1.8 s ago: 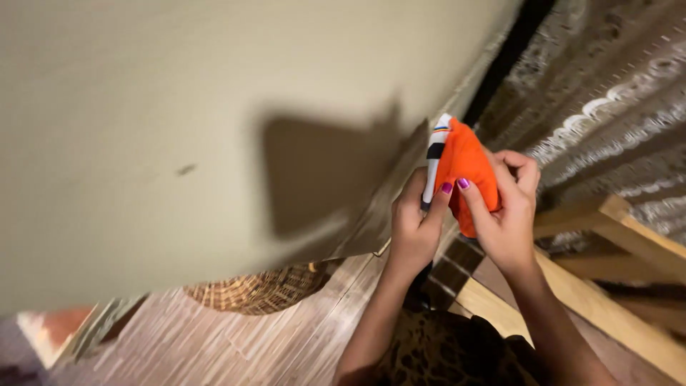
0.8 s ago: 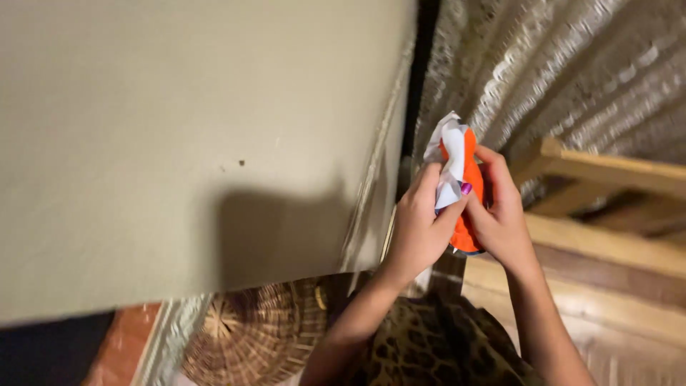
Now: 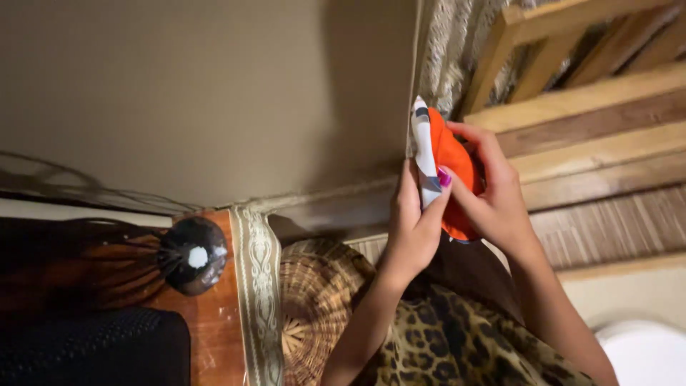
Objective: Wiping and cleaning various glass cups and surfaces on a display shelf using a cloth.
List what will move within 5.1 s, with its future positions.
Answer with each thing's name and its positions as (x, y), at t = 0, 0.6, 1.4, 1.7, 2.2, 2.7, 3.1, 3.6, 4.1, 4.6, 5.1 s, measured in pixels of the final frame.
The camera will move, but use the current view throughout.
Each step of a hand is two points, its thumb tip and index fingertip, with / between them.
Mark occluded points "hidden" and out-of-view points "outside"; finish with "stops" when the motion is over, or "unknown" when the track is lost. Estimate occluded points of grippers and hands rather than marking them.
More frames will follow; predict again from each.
orange and white cloth: (445, 166) (495, 252) outside outside outside (212, 380) (226, 323) outside outside outside outside
left hand: (448, 177)/(437, 148) (494, 248)/(491, 238) outside outside outside outside outside outside outside outside outside
right hand: (441, 173)/(449, 127) (495, 256)/(518, 215) outside/(370, 381) outside outside (228, 383)/(209, 365) (236, 324)/(218, 311) outside outside outside outside

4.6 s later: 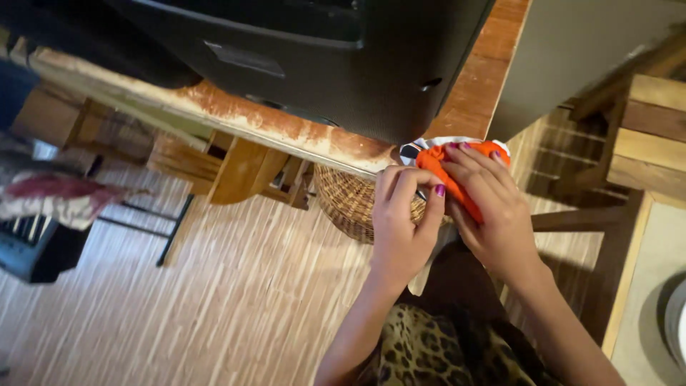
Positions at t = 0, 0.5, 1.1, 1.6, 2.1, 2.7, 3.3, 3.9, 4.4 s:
orange and white cloth: (450, 166) (424, 162) (395, 174) (307, 145) (366, 177) (287, 135) (292, 134) (331, 154) (227, 110)
left hand: (437, 189)/(434, 182) (377, 187)/(369, 169) (317, 158)/(319, 145) (266, 148)/(265, 136) (255, 150)/(256, 140) (225, 126)/(220, 115) (231, 132)/(226, 121) (218, 128)/(215, 118) (189, 136)/(188, 123)
right hand: (451, 202)/(446, 161) (390, 185)/(392, 149) (372, 181)/(380, 157) (291, 149)/(295, 126) (361, 165)/(376, 153) (273, 141)/(281, 125) (288, 134)/(298, 118) (329, 153)/(339, 135) (218, 113)/(216, 91)

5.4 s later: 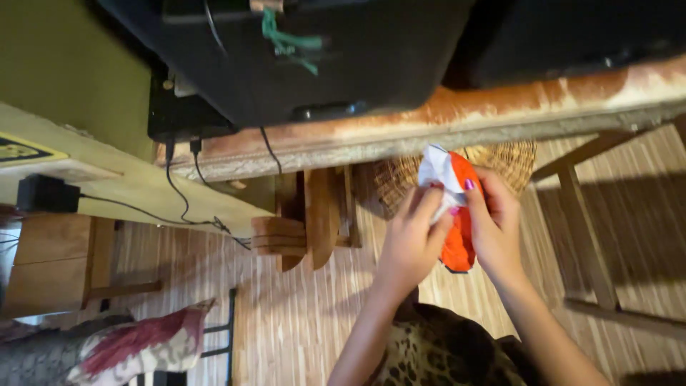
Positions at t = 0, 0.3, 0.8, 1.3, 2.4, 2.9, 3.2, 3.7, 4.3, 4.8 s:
orange and white cloth: (450, 204) (419, 245) (426, 137) (299, 148) (286, 158) (331, 153) (287, 150) (486, 180) (454, 256) (421, 158)
long black cable: (272, 153) (272, 153) (272, 153) (273, 151) (240, 164) (271, 168) (275, 160) (275, 154) stops
left hand: (449, 214)/(445, 190) (405, 244)/(410, 233) (333, 201)/(325, 168) (288, 190)/(293, 181) (236, 155)/(236, 144) (256, 157)/(258, 159) (261, 178)/(267, 177) (370, 209)/(376, 205) (454, 265)/(444, 241) (411, 176)/(404, 162)
right hand: (468, 184)/(460, 171) (428, 236)/(423, 214) (433, 150)/(441, 129) (294, 180)/(291, 136) (295, 171)/(283, 139) (339, 161)/(337, 126) (297, 172)/(290, 133) (491, 203)/(504, 174) (462, 273)/(473, 241) (434, 174)/(450, 154)

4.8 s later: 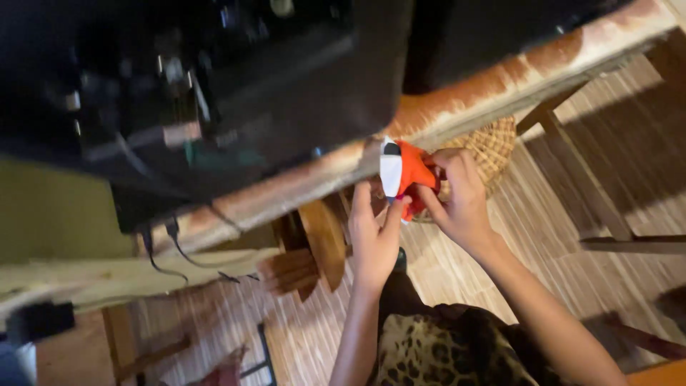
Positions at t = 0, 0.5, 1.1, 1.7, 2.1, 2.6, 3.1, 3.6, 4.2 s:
orange and white cloth: (404, 174) (532, 108) (570, 82) (577, 76) (655, 49) (521, 106) (405, 176) (350, 306) outside
left hand: (399, 197)/(388, 184) (463, 157)/(463, 145) (573, 108)/(565, 98) (564, 111)/(553, 106) (561, 115)/(562, 105) (469, 161)/(469, 152) (396, 219)/(395, 209) (348, 338)/(318, 323) outside
right hand: (422, 184)/(433, 162) (545, 116)/(561, 95) (582, 99)/(584, 75) (577, 89)/(594, 57) (663, 58)/(681, 36) (519, 119)/(538, 97) (414, 184)/(416, 164) (364, 302)/(360, 283) outside

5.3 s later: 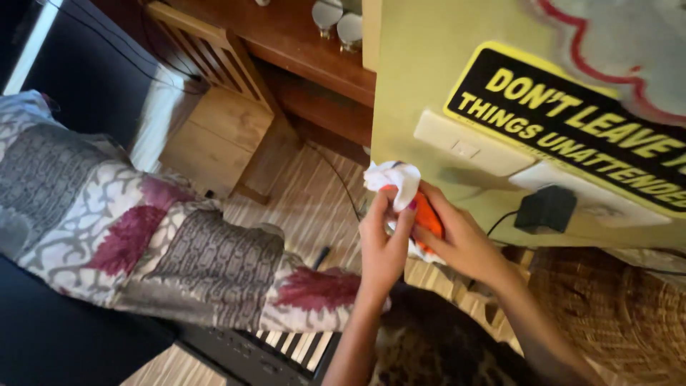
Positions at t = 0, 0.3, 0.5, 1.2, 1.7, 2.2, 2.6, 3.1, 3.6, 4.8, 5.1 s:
orange and white cloth: (409, 204) (391, 171) (374, 135) (305, 51) (311, 21) (322, 38) (288, 10) outside outside outside outside
left hand: (409, 209)/(402, 194) (396, 168)/(393, 164) (382, 136)/(377, 130) (308, 55)/(304, 49) (307, 24)/(307, 14) (302, 54)/(301, 41) (286, 24)/(280, 2) outside outside outside outside
right hand: (413, 227)/(416, 179) (401, 187)/(400, 163) (388, 156)/(389, 132) (318, 89)/(328, 55) (309, 62)/(325, 21) (337, 69)/(341, 43) (296, 50)/(304, 18) outside outside outside outside

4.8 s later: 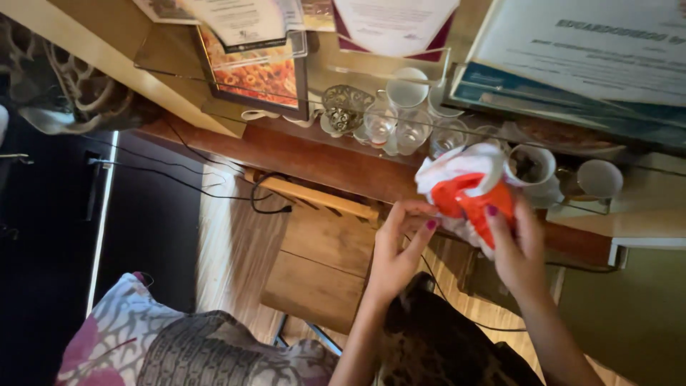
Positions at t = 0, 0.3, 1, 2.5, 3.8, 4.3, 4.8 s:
orange and white cloth: (469, 195) (422, 165) (325, 77) (308, 69) (328, 86) (337, 82) (321, 77)
left hand: (430, 227)/(429, 208) (424, 190)/(424, 157) (301, 113)/(282, 98) (316, 88)/(313, 63) (332, 112)/(331, 83) (341, 109)/(341, 77) (315, 105)/(310, 87)
right hand: (491, 210)/(497, 185) (436, 187)/(443, 152) (338, 109)/(323, 67) (339, 111)/(331, 76) (368, 135)/(351, 94) (376, 127)/(356, 89) (351, 113)/(333, 76)

